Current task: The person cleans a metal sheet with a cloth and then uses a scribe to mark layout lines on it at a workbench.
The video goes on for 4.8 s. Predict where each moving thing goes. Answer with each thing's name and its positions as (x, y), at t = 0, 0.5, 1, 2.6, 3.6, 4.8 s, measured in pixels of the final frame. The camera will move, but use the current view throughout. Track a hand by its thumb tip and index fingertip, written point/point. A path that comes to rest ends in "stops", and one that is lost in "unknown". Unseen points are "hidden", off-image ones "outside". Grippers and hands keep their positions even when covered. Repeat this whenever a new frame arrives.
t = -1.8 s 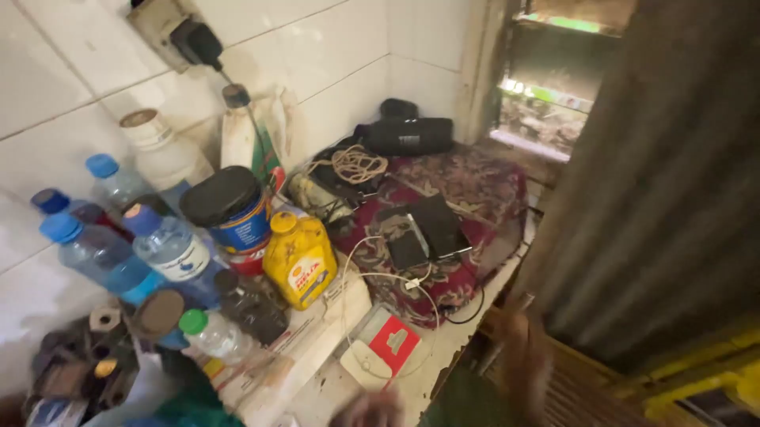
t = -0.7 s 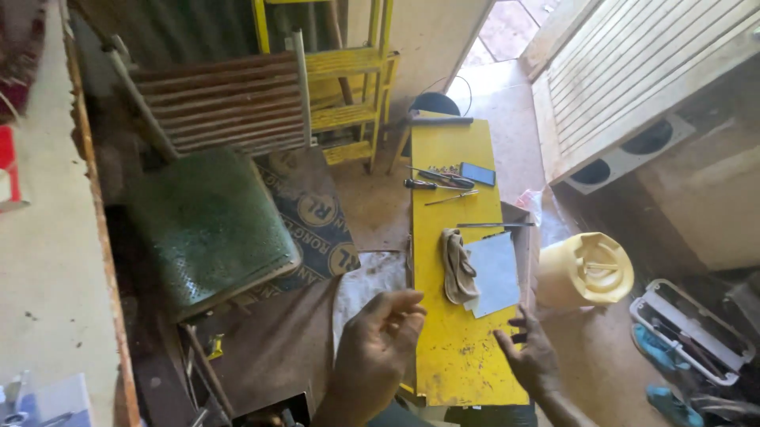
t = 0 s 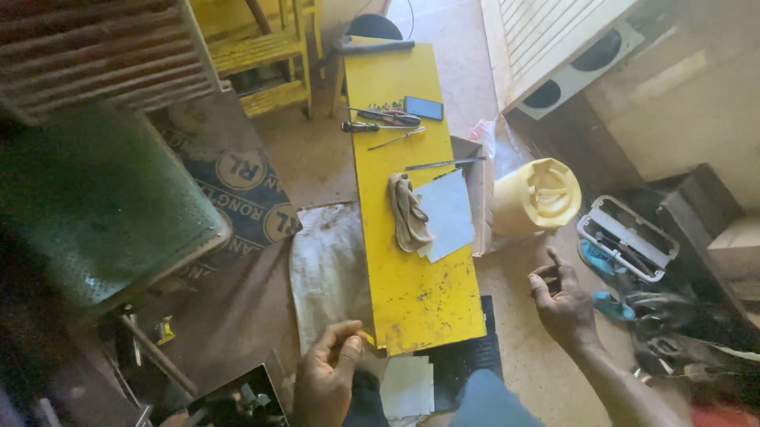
white metal sheet: (445, 215) (445, 215) (445, 215) (445, 215) (445, 215) (463, 208)
thin hacksaw blade: (444, 164) (444, 164) (458, 160) (438, 156) (440, 155) (503, 160)
beige cloth: (408, 213) (408, 213) (404, 200) (412, 203) (410, 199) (429, 201)
left hand: (355, 337)/(361, 327) (445, 253)/(436, 238) (437, 217)/(420, 199) (436, 212)/(418, 196) (438, 212)/(420, 201) (475, 185)/(478, 172)
right hand: (533, 276)/(550, 248) (544, 272)/(543, 255) (456, 168)/(450, 160) (430, 164)/(429, 157) (441, 163)/(436, 159) (503, 159)/(497, 167)

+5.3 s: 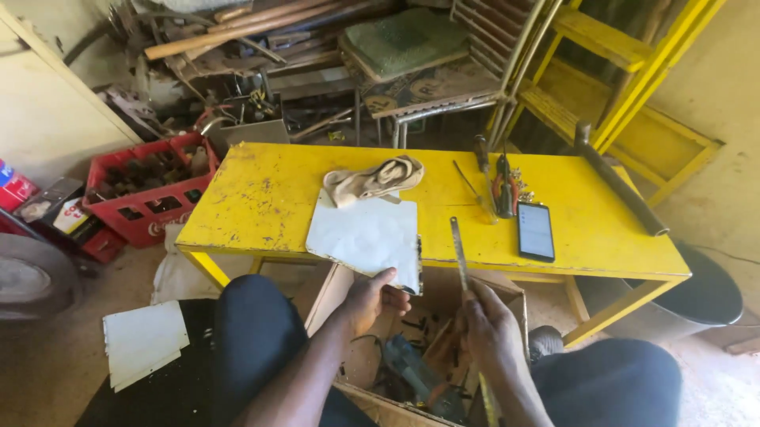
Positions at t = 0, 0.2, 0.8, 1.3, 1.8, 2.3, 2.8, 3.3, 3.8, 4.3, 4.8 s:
white metal sheet: (368, 237) (365, 232) (356, 223) (355, 230) (361, 233) stops
thin hacksaw blade: (470, 308) (463, 295) (426, 282) (416, 280) (419, 256) (415, 277) (416, 259) (418, 260) (412, 268) (413, 281) (407, 284)
left hand: (395, 269)/(409, 279) (388, 267)/(400, 289) (382, 248)/(386, 264) (381, 259)/(391, 269) (383, 262)/(371, 283) (385, 263)/(371, 289) (383, 264)/(387, 281) (384, 262)/(393, 270) (383, 263)/(392, 269) (386, 260)/(392, 268) (385, 260)/(394, 285)
right hand: (469, 295)/(459, 280) (467, 292)/(459, 262) (425, 292)/(426, 270) (412, 307)/(414, 270) (418, 275)/(422, 249) (411, 301)/(418, 271) (415, 272)/(419, 252) (418, 273)/(415, 269) (418, 299)/(412, 262) (416, 303)/(414, 274) (416, 307)/(409, 275)

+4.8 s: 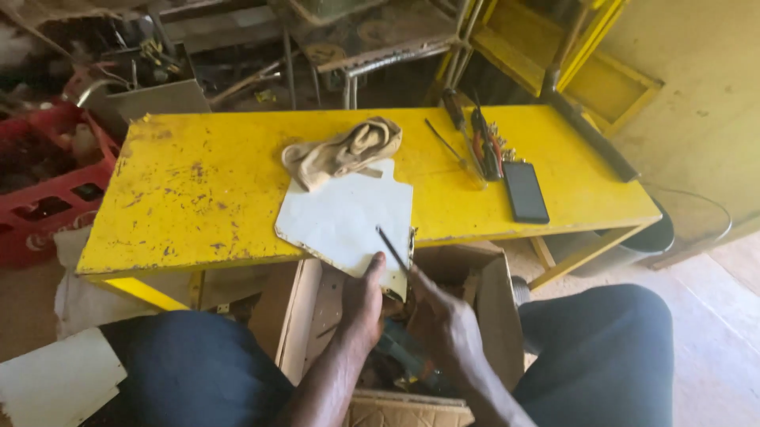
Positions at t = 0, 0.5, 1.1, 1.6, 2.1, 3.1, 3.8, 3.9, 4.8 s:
thin hacksaw blade: (410, 276) (411, 255) (414, 255) (438, 289) (445, 282) (420, 253) stops
left hand: (379, 252)/(392, 278) (384, 246)/(380, 266) (384, 248)/(383, 252) (380, 248)/(381, 254) (373, 247)/(390, 262) (387, 257)/(383, 258) (388, 255)/(377, 263) (388, 256)/(376, 265) (391, 252)/(368, 267)
right hand: (424, 302)/(410, 266) (425, 273)/(408, 249) (418, 288)/(408, 244) (441, 286)/(428, 278) (449, 282)/(438, 272) (432, 254)/(422, 234) (432, 247)/(416, 231) (432, 246)/(415, 230) (430, 260)/(417, 239)

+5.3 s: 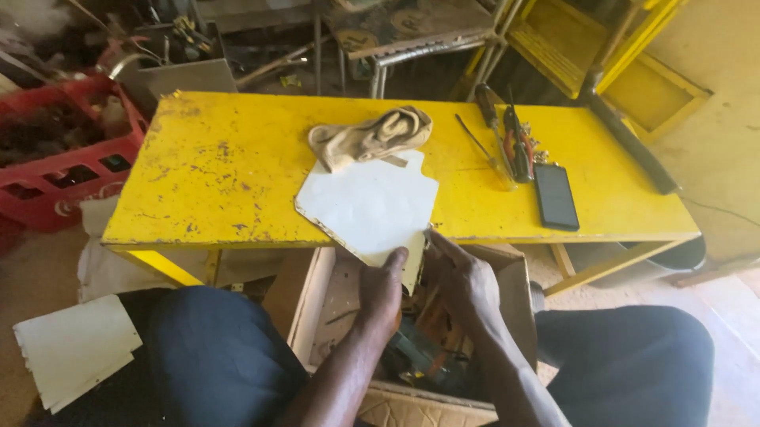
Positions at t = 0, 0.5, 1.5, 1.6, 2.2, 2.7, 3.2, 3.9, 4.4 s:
thin hacksaw blade: (433, 247) (433, 251) (432, 257) (427, 265) (426, 275) (429, 273) (423, 272) (430, 271) (433, 264)
left hand: (416, 246)/(385, 261) (414, 237)/(385, 254) (413, 235)/(387, 250) (406, 248)/(386, 261) (402, 243)/(403, 265) (399, 232)/(411, 253) (401, 225)/(416, 250) (398, 230)/(394, 268) (399, 226)/(408, 237)
right hand: (436, 253)/(431, 230) (441, 263)/(435, 240) (430, 254)/(430, 241) (438, 280)/(430, 253) (440, 287)/(426, 266) (436, 289)/(424, 263) (434, 284)/(423, 265) (443, 280)/(431, 257) (448, 273)/(434, 250)

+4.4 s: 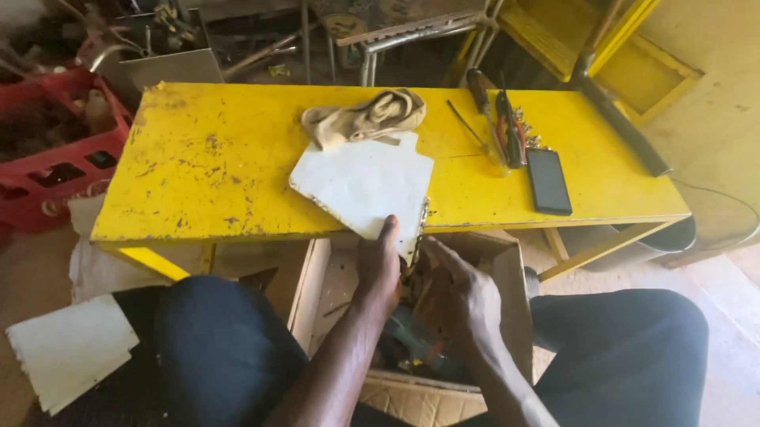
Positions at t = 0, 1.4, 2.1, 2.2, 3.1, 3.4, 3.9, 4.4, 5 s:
thin hacksaw blade: (426, 254) (426, 243) (428, 245) (427, 251) (426, 250) (431, 241) (430, 231) (432, 234) (427, 230)
left hand: (391, 217)/(400, 228) (402, 213)/(386, 235) (398, 212)/(380, 232) (399, 210)/(381, 233) (395, 224)/(379, 243) (397, 208)/(370, 234) (399, 230)/(367, 252) (385, 237)/(382, 232) (382, 231)/(378, 225)
right hand: (442, 262)/(427, 239) (439, 246)/(431, 228) (435, 241)/(431, 225) (435, 259)/(428, 238) (433, 262)/(427, 240) (438, 245)/(432, 225) (442, 236)/(433, 216) (444, 245)/(434, 219) (441, 244)/(430, 217)

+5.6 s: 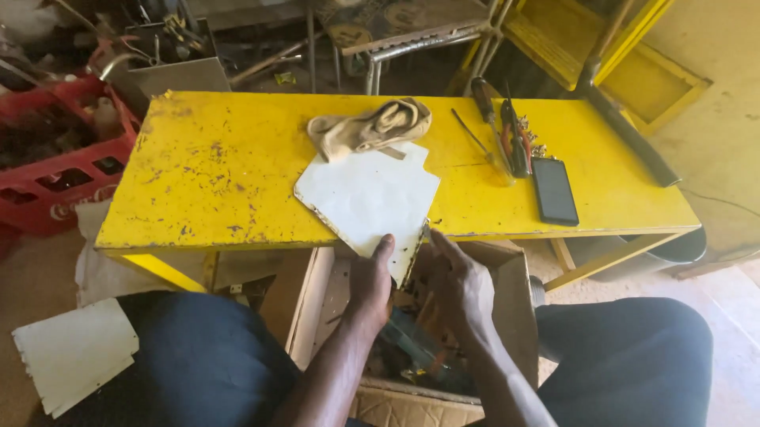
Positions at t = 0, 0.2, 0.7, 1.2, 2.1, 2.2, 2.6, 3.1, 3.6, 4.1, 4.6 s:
white metal sheet: (369, 202) (371, 201) (372, 202) (384, 196) (389, 194) stops
thin hacksaw blade: (432, 243) (413, 283) (440, 277) (463, 271) (461, 273) (458, 271) (453, 267) (454, 272) (465, 284) stops
left hand: (388, 237)/(387, 266) (388, 237)/(390, 233) (371, 240)/(388, 258) (406, 239)/(425, 245) (412, 234)/(437, 254) (413, 234)/(437, 256) (414, 234)/(439, 260) (413, 234)/(437, 253) (413, 233)/(434, 246) stops
right hand: (446, 258)/(435, 231) (426, 298)/(411, 276) (444, 284)/(432, 282) (472, 276)/(460, 266) (468, 281)/(459, 282) (465, 277)/(459, 280) (462, 276)/(452, 280) (462, 283)/(454, 279) (475, 294)/(466, 271) (475, 300)/(457, 271) (474, 293)/(462, 271)

